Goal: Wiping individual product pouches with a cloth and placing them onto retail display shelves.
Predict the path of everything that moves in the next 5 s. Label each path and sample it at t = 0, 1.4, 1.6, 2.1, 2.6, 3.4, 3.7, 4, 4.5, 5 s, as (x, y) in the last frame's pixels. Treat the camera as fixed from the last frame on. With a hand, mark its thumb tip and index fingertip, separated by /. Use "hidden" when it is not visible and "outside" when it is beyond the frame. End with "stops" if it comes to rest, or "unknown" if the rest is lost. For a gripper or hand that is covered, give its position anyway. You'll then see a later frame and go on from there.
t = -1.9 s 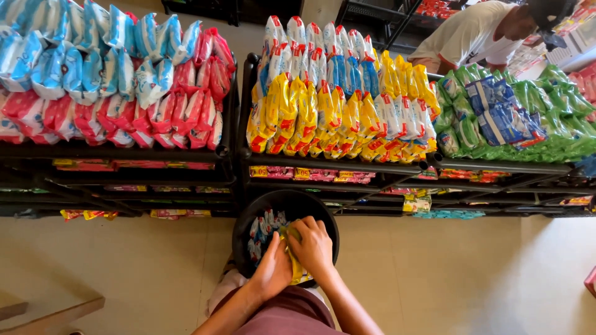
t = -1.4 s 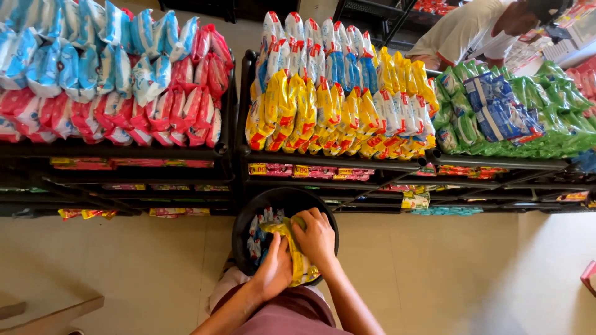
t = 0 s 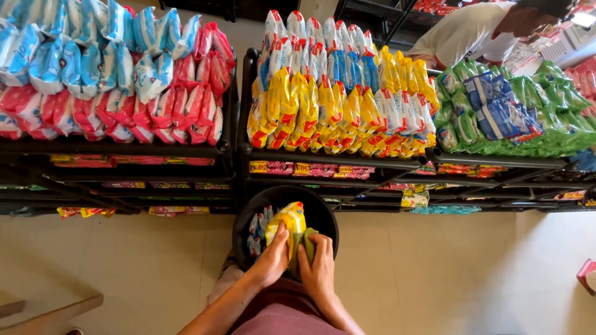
strip of yellow soap pouches: (289, 226) (291, 269) (283, 247) (286, 258) (285, 251) (284, 260) (280, 245) (274, 260) (264, 266) (261, 268)
green wiping cloth: (308, 244) (292, 247) (284, 257) (281, 240) (283, 232) (279, 237) (276, 257) (286, 248) (311, 235) (303, 241)
left hand: (286, 234)/(296, 217) (280, 237)/(301, 242) (271, 231)/(293, 242) (270, 228)/(289, 233) (273, 230)/(294, 232) (267, 232)/(298, 253) (267, 233)/(290, 250) (270, 243)/(282, 251) (254, 252)/(268, 258) (251, 254)/(263, 260)
right hand: (301, 248)/(310, 237) (291, 244)/(298, 240) (286, 251)/(290, 244) (281, 236)/(280, 229) (281, 227)/(287, 224) (284, 231)/(289, 229) (279, 244)/(284, 244) (298, 241)/(303, 231) (313, 239)/(313, 231) (311, 251)/(310, 233)

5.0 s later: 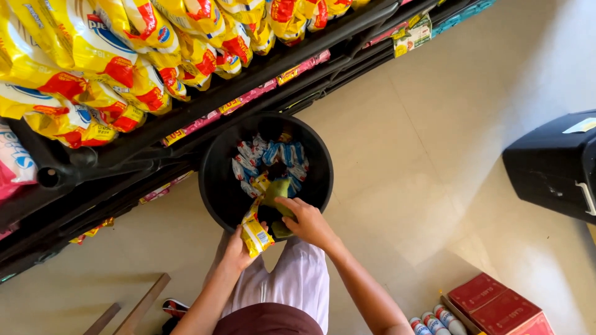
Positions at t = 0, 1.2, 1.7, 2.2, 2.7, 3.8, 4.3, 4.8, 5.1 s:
strip of yellow soap pouches: (255, 231) (266, 236) (256, 254) (252, 251) (220, 242) (234, 251) (230, 243) (212, 237) (201, 262)
green wiping cloth: (277, 198) (321, 163) stops
left hand: (237, 224)/(254, 220) (257, 235)/(273, 236) (245, 232)/(260, 229) (232, 219)/(230, 194) (192, 222)/(197, 199) (257, 281)/(208, 209) (235, 246)/(232, 205) (173, 268)/(197, 241) (143, 268)/(175, 244)
right hand: (285, 220)/(275, 198) (271, 260)/(255, 241) (234, 283)/(237, 272) (244, 281)/(253, 271) (226, 295)/(241, 251) (228, 274)/(236, 247) (229, 249)/(254, 240) (251, 244)/(255, 219) (248, 230)/(249, 205)

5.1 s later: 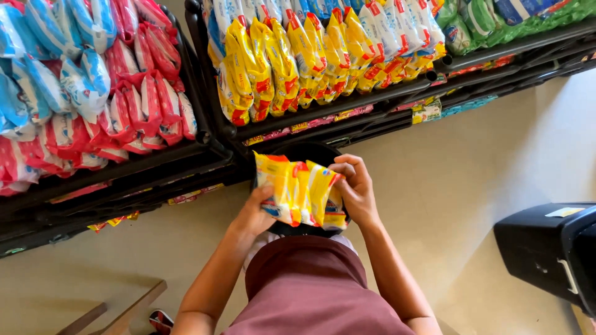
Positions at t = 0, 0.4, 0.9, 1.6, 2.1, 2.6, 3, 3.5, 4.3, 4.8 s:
strip of yellow soap pouches: (300, 192) (302, 194) (292, 188) (299, 202) (343, 220) (402, 236) (427, 228) (430, 172) outside outside
left hand: (270, 181)/(290, 172) (288, 209)/(294, 156) (264, 201)/(287, 150) (268, 178)/(307, 174) (338, 214)/(348, 201) (395, 229)/(389, 218) (408, 226)/(408, 211) (410, 172)/(406, 158) outside outside
right hand: (333, 177)/(336, 162) (331, 177)/(327, 168) (329, 177)/(327, 158) (336, 220)/(355, 193) (372, 229)/(368, 209) (424, 242)/(426, 223) (464, 228)/(447, 210) (458, 167)/(447, 146) outside outside

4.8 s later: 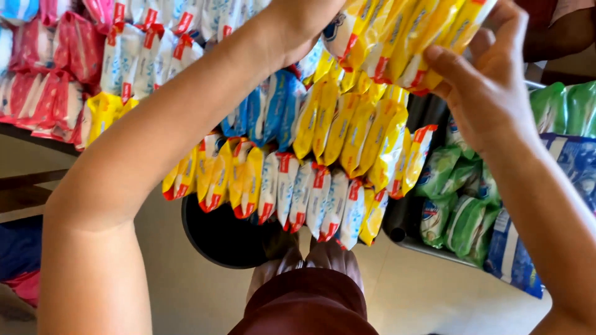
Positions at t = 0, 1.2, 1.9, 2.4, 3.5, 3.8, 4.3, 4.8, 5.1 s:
strip of yellow soap pouches: (405, 37) (376, 59) (385, 53) (388, 52) (387, 65) (387, 67) (390, 68) (388, 60) (379, 57)
left hand: (332, 33)/(337, 21) (414, 26)/(418, 20) (420, 22)/(425, 12) (415, 26)/(415, 15) (370, 65)/(418, 63) (378, 68)/(414, 67) (389, 106)/(415, 71) (402, 82)/(435, 30) (413, 12)/outside
right hand: (433, 59)/(479, 5) (409, 89)/(413, 64) (409, 89)/(413, 63) (415, 84)/(414, 61) (436, 65)/(416, 42) (415, 92)/(407, 77) (413, 99)/(398, 68) (430, 87)/(417, 58) (429, 84)/(415, 49)

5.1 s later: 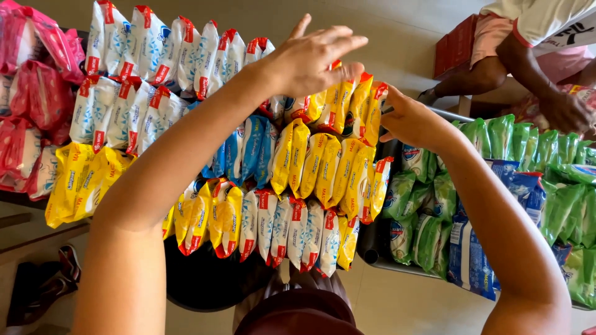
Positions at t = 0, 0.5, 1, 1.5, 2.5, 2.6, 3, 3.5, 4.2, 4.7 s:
strip of yellow soap pouches: (337, 102) (332, 103) (326, 107) (329, 108) (331, 118) (331, 118) (281, 146) hidden hidden hidden
left hand: (362, 67)/(365, 38) (330, 81)/(320, 74) (367, 75)/(352, 55) (359, 84)/(352, 88) (350, 93)/(383, 102) (361, 93)/(382, 99) (167, 133)/(189, 105) (29, 316)/(10, 307) (174, 312)/(184, 296) (216, 256)/(221, 249)
right hand: (384, 120)/(368, 90) (367, 120)/(362, 102) (361, 115)/(361, 104) (367, 115)/(367, 96) (376, 127)/(371, 110) (376, 129)/(372, 107) (406, 149)/(416, 108) outside (234, 301)/(238, 293) (241, 277)/(266, 273)

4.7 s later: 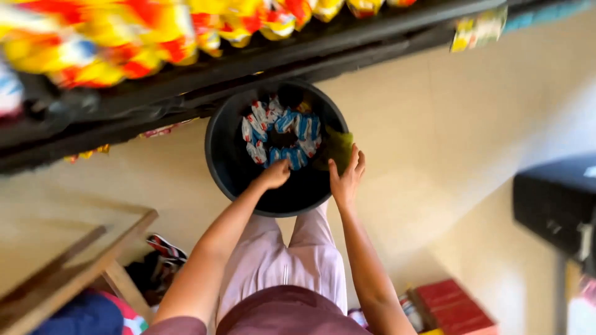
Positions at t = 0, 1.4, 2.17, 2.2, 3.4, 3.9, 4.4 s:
green wiping cloth: (336, 149) (338, 153) (335, 158) (335, 159) (334, 172) (244, 175) (279, 196)
short strip of yellow soap pouches: (304, 107) (290, 112) (290, 125) (290, 125) (287, 113) (267, 176) (257, 206)
left hand: (289, 172)/(291, 165) (297, 130)/(305, 116) (299, 105)/(295, 103) (298, 107)/(295, 104) (279, 105)/(280, 103) (224, 222)/(228, 215) (191, 251)/(220, 238)
right hand: (329, 161)/(355, 144) (347, 161)/(363, 147) (345, 165)/(362, 152) (345, 165)/(362, 152) (339, 183)/(345, 180) (287, 187)/(257, 178) (227, 216)/(251, 192)

